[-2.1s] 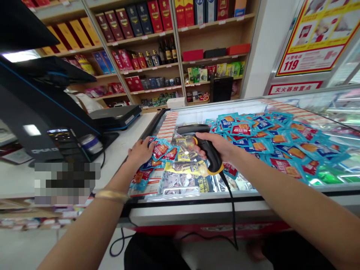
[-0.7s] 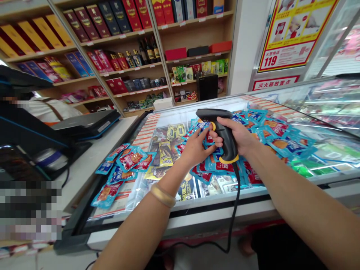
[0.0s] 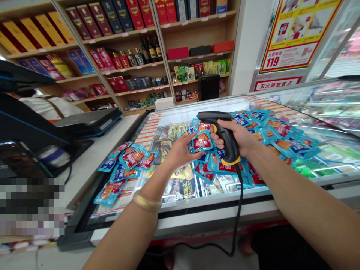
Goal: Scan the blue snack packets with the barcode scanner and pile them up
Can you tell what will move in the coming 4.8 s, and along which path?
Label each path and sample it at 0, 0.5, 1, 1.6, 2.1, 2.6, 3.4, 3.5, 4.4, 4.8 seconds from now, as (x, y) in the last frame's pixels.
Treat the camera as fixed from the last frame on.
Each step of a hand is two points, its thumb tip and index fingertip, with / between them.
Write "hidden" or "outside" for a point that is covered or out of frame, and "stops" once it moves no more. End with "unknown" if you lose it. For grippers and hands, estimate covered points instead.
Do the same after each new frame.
black and yellow barcode scanner: (225, 133) (225, 134) (223, 140) (222, 143) (204, 142) (191, 139) (220, 133) (219, 133) (216, 138) (214, 139)
blue snack packet: (201, 143) (196, 138) (177, 130) (176, 129) (139, 130) (125, 150) (136, 154) stops
blue snack packet: hidden (192, 152) (192, 152) (192, 152) (192, 152) (192, 152) (193, 151) (192, 151) (176, 134) (178, 135)
left hand: (202, 153)/(198, 134) (194, 141)/(194, 137) (174, 125)/(176, 138) (172, 125)/(175, 137) (142, 134)/(147, 126) (146, 151)/(139, 142) (197, 159)/(192, 141) (195, 158)/(192, 140) (169, 131)/(178, 132) (172, 131)/(180, 133)
right hand: (214, 121)/(213, 129) (214, 120)/(214, 130) (210, 129)/(211, 138) (208, 131)/(210, 141) (192, 129)/(192, 138) (178, 128)/(177, 137) (207, 120)/(208, 128) (207, 120)/(207, 128) (202, 126)/(202, 134) (200, 127)/(201, 136)

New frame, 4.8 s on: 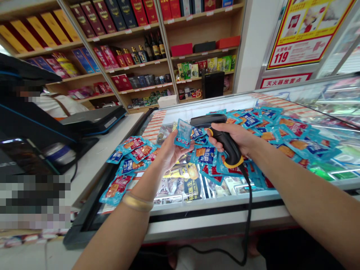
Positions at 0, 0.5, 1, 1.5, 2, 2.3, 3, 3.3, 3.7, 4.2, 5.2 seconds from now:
black and yellow barcode scanner: (223, 137) (209, 140) (182, 148) (225, 129) (226, 130) (224, 135) (222, 138) (214, 139) (184, 150) (229, 130) (235, 141)
blue snack packet: (183, 133) (142, 128) (127, 147) (129, 146) (129, 146) (129, 146) (129, 146) (129, 146) hidden hidden hidden
blue snack packet: (196, 133) (196, 133) (196, 133) (196, 133) (190, 133) (180, 127) (179, 124) (162, 121) (146, 140) (156, 137) (156, 137)
blue snack packet: (205, 154) (205, 154) (205, 154) (205, 154) (205, 154) (205, 154) (205, 154) (205, 154) (205, 154) (205, 154) (187, 135)
left hand: (178, 129)/(185, 131) (145, 132)/(143, 124) (142, 148)/(134, 138) (184, 140)/(177, 122) (192, 134)/(186, 125) (171, 123)/(184, 125) (171, 121)/(185, 122) (165, 124)/(163, 119) (154, 143)/(152, 137) (204, 159)/(202, 136) (179, 127)/(191, 130)
right hand: (208, 125)/(209, 134) (195, 127)/(197, 137) (170, 137)/(170, 146) (213, 117)/(213, 125) (214, 117)/(214, 126) (210, 123)/(210, 132) (208, 126)/(210, 136) (201, 127)/(203, 135) (171, 138)/(173, 146) (215, 118)/(216, 126) (218, 130)/(220, 139)

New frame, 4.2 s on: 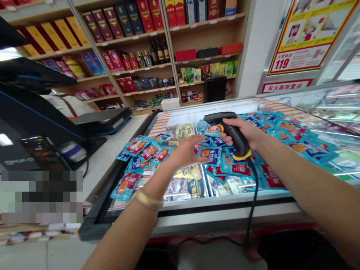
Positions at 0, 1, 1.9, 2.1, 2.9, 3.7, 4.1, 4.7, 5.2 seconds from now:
black and yellow barcode scanner: (233, 133) (239, 143) (237, 144) (223, 143) (219, 135) (234, 135) (234, 137) (232, 138) (208, 139)
blue snack packet: (209, 155) (192, 137) (184, 131) (162, 122) (146, 141) (146, 141) (146, 141) (146, 141) hidden
blue snack packet: hidden hidden (197, 147) (197, 147) (197, 147) (200, 144) (191, 133) (192, 133) (150, 128)
left hand: (208, 160)/(207, 138) (185, 129)/(196, 132) (178, 124)/(187, 128) (161, 124)/(161, 121) (181, 144)/(178, 132) (199, 153)/(202, 141) (187, 127)/(194, 133) (189, 127)/(195, 132) (153, 132)/(150, 128)
right hand: (220, 121)/(220, 129) (222, 132)/(224, 141) (220, 132)/(221, 142) (206, 133)/(207, 141) (205, 124)/(207, 132) (222, 122)/(222, 130) (221, 122)/(220, 132) (220, 125)/(220, 134) (196, 128)/(196, 136)

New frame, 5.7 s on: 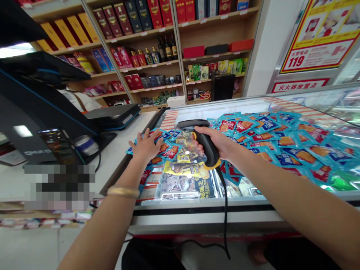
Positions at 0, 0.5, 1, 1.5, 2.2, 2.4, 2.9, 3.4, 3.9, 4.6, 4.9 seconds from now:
black and yellow barcode scanner: (205, 140) (255, 129) (255, 133) (255, 133) (255, 134) (255, 134) (255, 135) (255, 137) (250, 136) (206, 145) (231, 133)
blue snack packet: (147, 137) (157, 133) (157, 133) (157, 133) (157, 133) (157, 133) (157, 133) (157, 133) (157, 133) hidden hidden
blue snack packet: hidden (226, 126) (226, 126) (226, 126) (225, 127) (222, 125) (201, 125) (210, 126) (205, 123) (152, 138) (156, 139)
left hand: (162, 137)/(158, 130) (211, 137)/(204, 126) (223, 137)/(224, 126) (223, 142)/(224, 137) (219, 142)/(222, 139) (217, 139)/(222, 131) (206, 129)/(196, 111) (210, 133)/(210, 127) (202, 129)/(204, 120) (168, 145)/(162, 134) (180, 140)/(172, 126)
right hand: (194, 128)/(194, 136) (244, 115)/(242, 122) (243, 118)/(241, 125) (243, 119)/(241, 127) (242, 120)/(241, 127) (243, 119)/(241, 127) (242, 121)/(241, 129) (241, 123)/(239, 132) (238, 121)/(237, 130) (193, 131)/(194, 140) (219, 119)/(219, 128)

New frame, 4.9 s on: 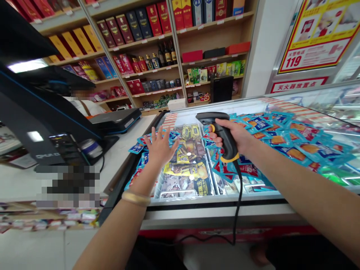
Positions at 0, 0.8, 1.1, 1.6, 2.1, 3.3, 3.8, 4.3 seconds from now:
black and yellow barcode scanner: (223, 134) (242, 133) (242, 134) (240, 135) (241, 134) (202, 139) (203, 139) (190, 149)
blue snack packet: hidden (207, 139) (198, 135) (202, 124) (209, 126) (178, 147) (172, 144) (145, 154)
left hand: (177, 141)/(170, 129) (207, 146)/(205, 135) (198, 143)/(196, 134) (193, 127)/(201, 128) (199, 129)/(209, 131) (181, 149)/(182, 140) (172, 145)/(178, 135) (161, 159)/(156, 146)
right hand: (212, 121)/(212, 129) (232, 120)/(231, 127) (231, 120)/(231, 128) (229, 121)/(229, 129) (229, 121)/(229, 129) (193, 128)/(191, 135) (194, 127)/(192, 134) (181, 137)/(181, 145)

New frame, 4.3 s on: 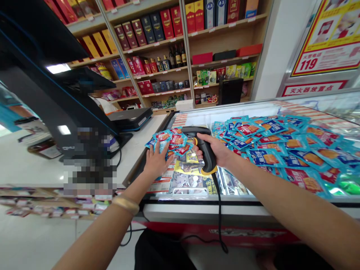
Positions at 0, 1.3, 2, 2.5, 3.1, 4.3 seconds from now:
black and yellow barcode scanner: (204, 147) (253, 137) (250, 141) (250, 141) (216, 152) (277, 131)
blue snack packet: (159, 150) (174, 144) stops
blue snack packet: hidden (206, 137) (213, 133) (213, 133) (165, 152) (179, 154)
left hand: (173, 156)/(168, 144) (210, 140)/(208, 136) (216, 138)/(216, 135) (214, 128)/(216, 134) (174, 150)/(167, 141) (248, 135)/(243, 122)
right hand: (195, 136)/(196, 143) (242, 124)/(241, 130) (237, 129)/(238, 137) (236, 128)/(238, 137) (203, 140)/(204, 148) (267, 117)/(262, 124)

